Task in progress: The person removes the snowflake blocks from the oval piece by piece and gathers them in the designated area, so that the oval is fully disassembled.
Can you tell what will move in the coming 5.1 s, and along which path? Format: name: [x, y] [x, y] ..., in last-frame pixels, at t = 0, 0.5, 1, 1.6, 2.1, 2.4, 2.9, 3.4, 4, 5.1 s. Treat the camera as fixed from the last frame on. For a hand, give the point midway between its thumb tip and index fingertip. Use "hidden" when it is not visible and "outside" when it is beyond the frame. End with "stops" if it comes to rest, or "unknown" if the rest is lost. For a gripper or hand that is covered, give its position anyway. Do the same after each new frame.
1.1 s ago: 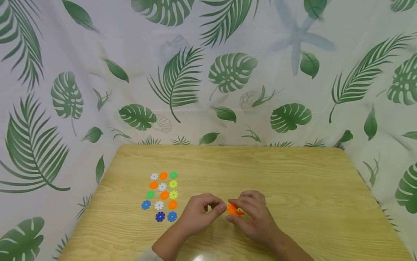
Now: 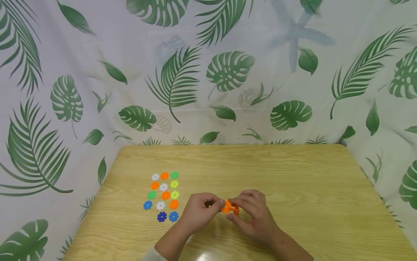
orange snowflake block: [226, 207] [223, 205] [223, 205] [220, 203] [200, 194] [188, 189] [164, 199] [150, 213] [149, 217] [150, 218]
orange snowflake block: [235, 209] [232, 207] [231, 206] [229, 205] [232, 204] [240, 201] [243, 201] [241, 201] [239, 202] [238, 202]
green and white snowflake block assembly: hidden hidden hidden hidden [235, 217] [243, 215] [245, 215] [243, 214] [242, 216] [240, 216]
right hand: [233, 202] [233, 202] [236, 202] [233, 201] [237, 200] [244, 197] [247, 197] [246, 197] stops

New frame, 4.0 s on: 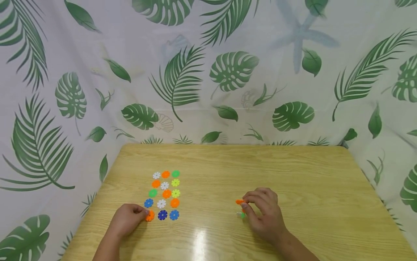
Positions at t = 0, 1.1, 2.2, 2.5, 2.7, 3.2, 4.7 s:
orange snowflake block: [240, 202] [239, 202] [235, 204] [232, 206] [230, 207] [229, 207] [226, 206]
green and white snowflake block assembly: [243, 215] [242, 216] [239, 217] [237, 219] [235, 218] hidden [240, 214]
left hand: [159, 207] [160, 207] [212, 194] [226, 195] [232, 198] [235, 202] [228, 199]
right hand: [245, 198] [244, 198] [240, 201] [238, 202] [236, 202] [235, 203] [232, 204]

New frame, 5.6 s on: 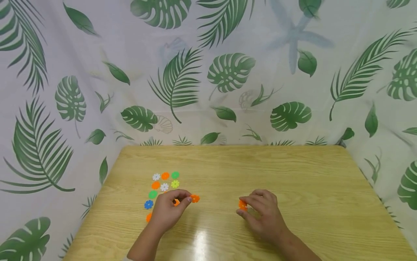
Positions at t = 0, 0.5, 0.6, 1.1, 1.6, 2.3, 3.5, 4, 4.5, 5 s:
orange snowflake block: [195, 199] [188, 207] [186, 208] [179, 213] [177, 224] [174, 227] stops
orange snowflake block: [242, 205] [241, 206] [241, 206] [239, 205] [239, 205] [239, 206] [237, 207] [232, 209] [226, 210] [224, 209]
left hand: [200, 193] [194, 200] [192, 201] [186, 205] [185, 213] [182, 217] [192, 208] [213, 202] [228, 200] [226, 200]
right hand: [242, 200] [240, 200] [240, 201] [239, 201] [239, 201] [239, 202] [236, 201] [232, 204] [227, 206] [226, 204]

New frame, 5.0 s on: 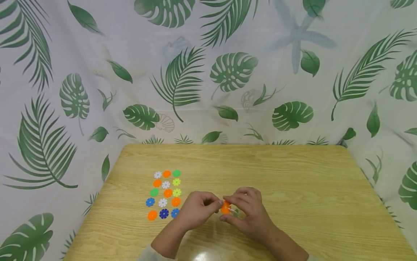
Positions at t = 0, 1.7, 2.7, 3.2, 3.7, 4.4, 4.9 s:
orange snowflake block: [225, 207] hidden [185, 205] [174, 216] [166, 224] stops
green and white snowflake block assembly: [237, 213] [241, 210] [246, 210] [246, 212] [244, 212] stops
right hand: [227, 202] [238, 205] [241, 205] [240, 206] [239, 207] stops

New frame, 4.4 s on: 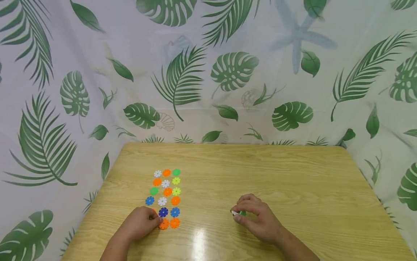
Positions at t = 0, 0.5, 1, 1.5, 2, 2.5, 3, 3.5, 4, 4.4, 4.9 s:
white snowflake block: [235, 212] [234, 214] [233, 214] [233, 213] [233, 212] [232, 212] [230, 214] [228, 216] [228, 218] [228, 216] [224, 211]
green and white snowflake block assembly: [243, 212] [242, 214] [242, 215] [241, 214] [241, 213] [240, 213] [239, 215] [237, 217] [236, 218] [236, 217] [233, 213]
left hand: [171, 215] [171, 214] [179, 209] [195, 203] [208, 201] [217, 201] [224, 203] [232, 208] [232, 211] [232, 210] [229, 205]
right hand: [238, 208] [237, 208] [237, 209] [236, 208] [235, 208] [234, 208] [233, 210] [231, 212] [229, 212] [230, 211] [231, 207]

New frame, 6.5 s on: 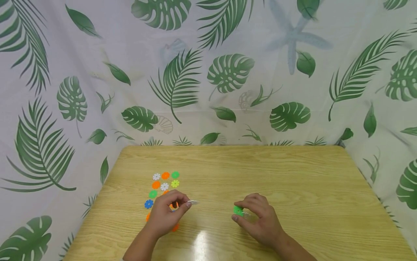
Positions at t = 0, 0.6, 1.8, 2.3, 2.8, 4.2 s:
white snowflake block: [192, 202] [180, 205] [155, 215] [152, 225] [151, 228] [149, 228]
left hand: [198, 198] [187, 199] [164, 205] [161, 214] [160, 217] [158, 217]

